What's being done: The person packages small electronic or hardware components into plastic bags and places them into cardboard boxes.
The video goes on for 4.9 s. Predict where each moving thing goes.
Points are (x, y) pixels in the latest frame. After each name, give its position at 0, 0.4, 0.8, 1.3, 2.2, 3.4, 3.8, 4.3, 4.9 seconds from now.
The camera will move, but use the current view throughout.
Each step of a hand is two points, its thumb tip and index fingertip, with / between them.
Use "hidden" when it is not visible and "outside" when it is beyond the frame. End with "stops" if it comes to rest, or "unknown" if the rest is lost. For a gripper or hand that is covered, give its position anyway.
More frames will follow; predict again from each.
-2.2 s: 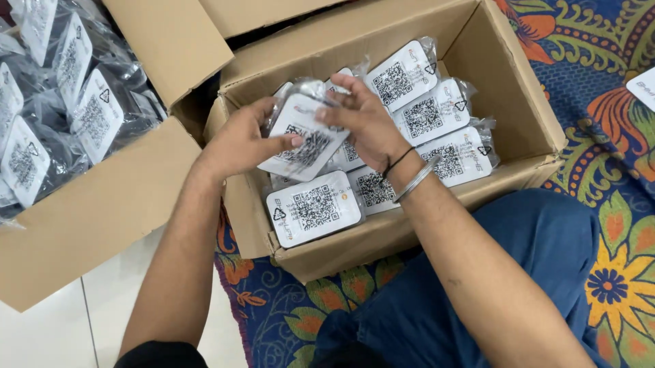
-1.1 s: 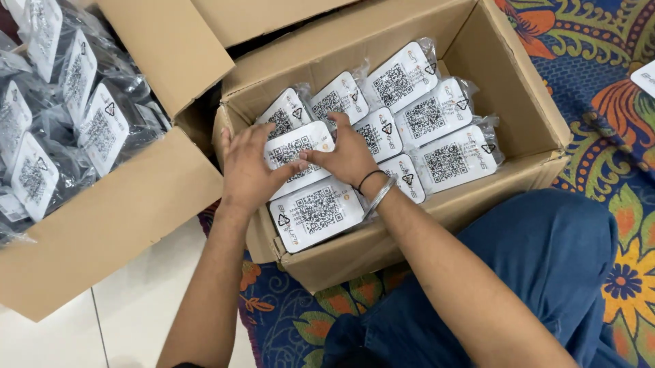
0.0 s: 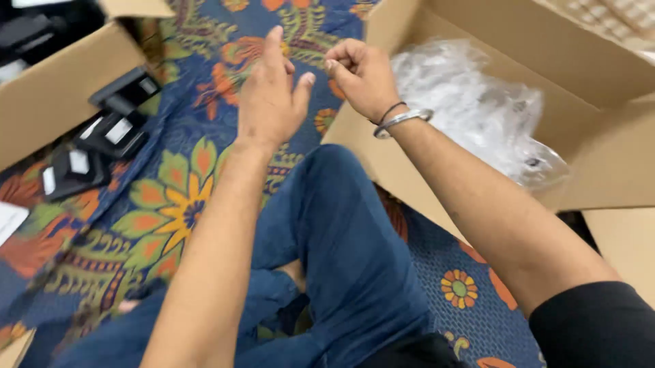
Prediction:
black stand with white QR face: (74, 172) (74, 172) (74, 172) (74, 172) (74, 172) (119, 150) (180, 146) (236, 176) (271, 180)
clear plastic bag: hidden hidden (457, 141) (344, 96) (205, 180) (117, 178) (139, 182) (189, 207) (193, 209)
left hand: (307, 77)/(272, 27) (457, 120)/(465, 90) (437, 142)/(435, 131) (327, 71)/(333, 69) (100, 194)/(105, 204) (82, 173)/(81, 182) (98, 178)/(99, 178) (173, 178)/(170, 183) (171, 189)/(177, 187)
right hand: (328, 64)/(327, 63) (474, 138)/(486, 124) (478, 137)/(480, 136) (366, 62)/(367, 59) (237, 155)/(241, 156) (138, 162)/(122, 122) (189, 156)/(170, 116) (239, 181)/(228, 160) (291, 183)/(279, 158)

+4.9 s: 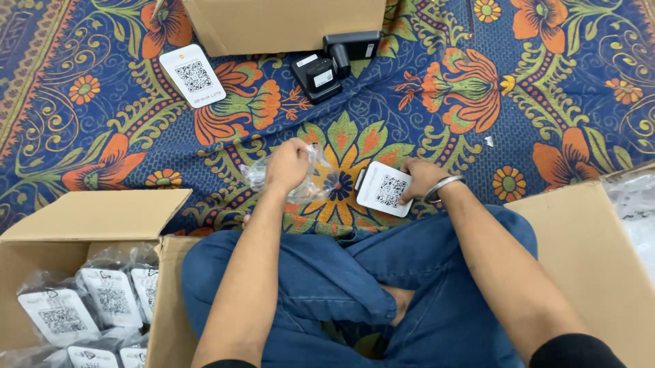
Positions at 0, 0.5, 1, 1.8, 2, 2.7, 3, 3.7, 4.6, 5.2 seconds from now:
black stand with white QR face: (385, 189) (369, 176) (333, 200) (349, 161) (354, 159) (324, 150) (322, 153) (362, 162) (361, 161) (315, 148)
clear plastic bag: (309, 178) (300, 172) (267, 184) (352, 164) (363, 176) (341, 168) (341, 172) (364, 184) (358, 162) (310, 146)
left hand: (304, 149)/(308, 149) (306, 130)/(296, 145) (327, 151)/(327, 155) (405, 212)/(393, 211) (351, 155)/(339, 170) (318, 152)/(324, 156) (316, 154)/(322, 156) (357, 191)/(360, 173) (341, 170)/(323, 165) (304, 163)/(306, 151)
right hand: (403, 204)/(404, 173) (400, 181)/(380, 172) (356, 195)/(349, 192) (374, 171)/(372, 165) (380, 169)/(379, 168) (373, 184)/(363, 182) (358, 206)/(357, 210) (384, 184)/(380, 188) (377, 180)/(370, 155) (332, 219)/(364, 162)

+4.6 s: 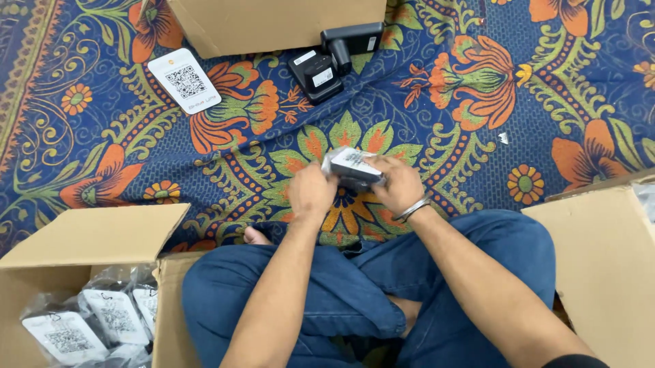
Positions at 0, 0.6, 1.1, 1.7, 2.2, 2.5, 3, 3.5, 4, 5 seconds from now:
black stand with white QR face: (354, 167) (300, 162) (233, 218) outside outside outside outside hidden hidden hidden
clear plastic bag: (351, 168) (294, 160) (226, 216) outside outside outside outside hidden hidden hidden
left hand: (335, 175)/(317, 172) (290, 177)/(293, 163) (250, 221)/(254, 205) outside outside outside outside (263, 197)/(245, 179) outside (606, 193)/(612, 199)
right hand: (373, 184)/(363, 159) (321, 237)/(348, 180) (274, 233)/(270, 218) outside outside outside outside (257, 190)/(254, 178) outside outside

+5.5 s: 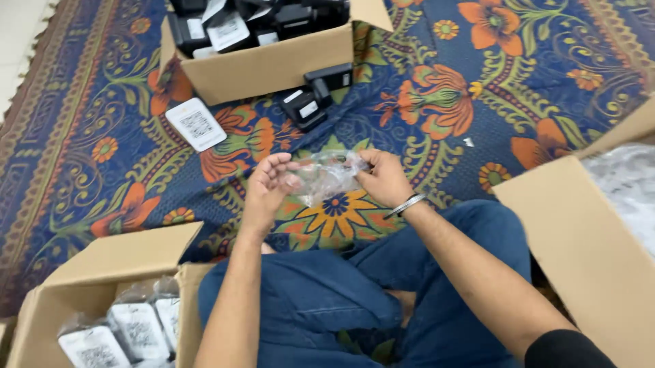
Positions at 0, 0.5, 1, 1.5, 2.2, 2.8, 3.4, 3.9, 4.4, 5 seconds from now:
black stand with white QR face: (304, 107) (304, 107) (304, 107) (304, 107) (329, 137) (367, 211) (350, 180) (327, 190) (330, 203) (318, 179)
clear plastic bag: (327, 176) (299, 173) (290, 186) (288, 175) (284, 160) (301, 194) (293, 192) (291, 206) (274, 175) (298, 169)
left hand: (292, 176)/(292, 160) (293, 175)/(282, 180) (281, 173)/(272, 169) (286, 160)/(277, 159) (263, 150)/(262, 145) (300, 174)/(294, 177) (286, 178)/(294, 172) (291, 161)/(297, 167) (320, 180)/(318, 179) (344, 186)/(348, 180)
right hand: (357, 172)/(349, 167) (303, 175)/(305, 176) (302, 180)/(310, 173) (302, 119)/(315, 88) (317, 129)/(321, 106) (346, 181)/(362, 192) (356, 180)/(356, 168) (346, 183)/(332, 183) (336, 196)/(332, 193) (341, 192)/(335, 186)

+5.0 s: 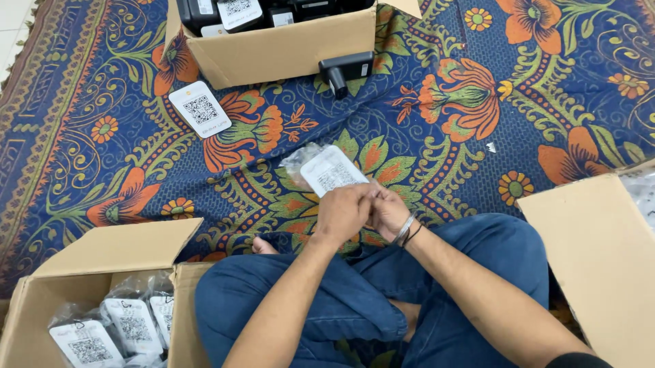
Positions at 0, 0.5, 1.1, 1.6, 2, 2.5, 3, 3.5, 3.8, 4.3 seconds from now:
black stand with white QR face: (335, 176) (343, 173) (341, 167) (306, 159) (303, 161) (360, 197) (355, 191) (299, 173) (97, 282) outside
clear plastic bag: (319, 170) (342, 175) (356, 182) (329, 173) (327, 176) (362, 206) (353, 191) (298, 168) (96, 279) outside
left hand: (371, 194)/(375, 187) (398, 215)/(403, 210) (359, 183)/(360, 187) (314, 166)/(320, 170) (311, 167)/(318, 168) (347, 200)/(352, 202) (335, 197)/(329, 194) (296, 190)/(296, 182) (100, 317)/(91, 291) outside
right hand: (364, 197)/(357, 190) (376, 180)/(360, 172) (369, 181)/(359, 162) (380, 185)/(379, 183) (393, 197)/(389, 197) (375, 197)/(374, 202) (372, 201)/(364, 177) (321, 215)/(304, 182) (178, 251)/(191, 202) outside/(11, 364)

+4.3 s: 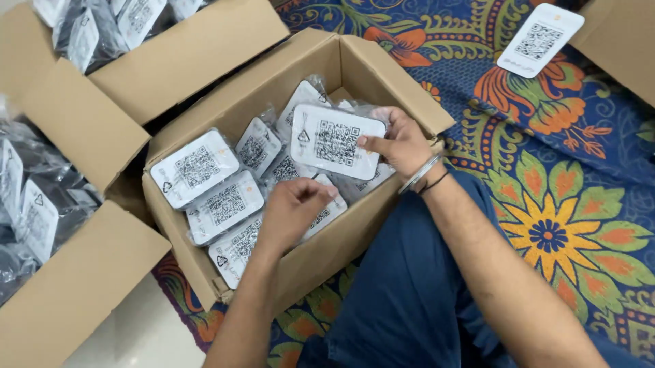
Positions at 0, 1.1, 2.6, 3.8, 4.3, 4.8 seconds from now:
black stand with white QR face: (337, 142) (307, 197) hidden (364, 235) stops
clear plastic bag: (337, 143) (305, 196) hidden (364, 234) stops
clear plastic bag: hidden hidden outside (643, 283) (644, 315) (614, 304)
left hand: (334, 195)/(332, 198) (286, 210)/(281, 178) outside (611, 271)/(620, 278) outside/(651, 268) (639, 298)/(641, 297)
right hand: (364, 134)/(374, 112) (310, 185)/(321, 161) outside outside outside (618, 333)/(641, 336)

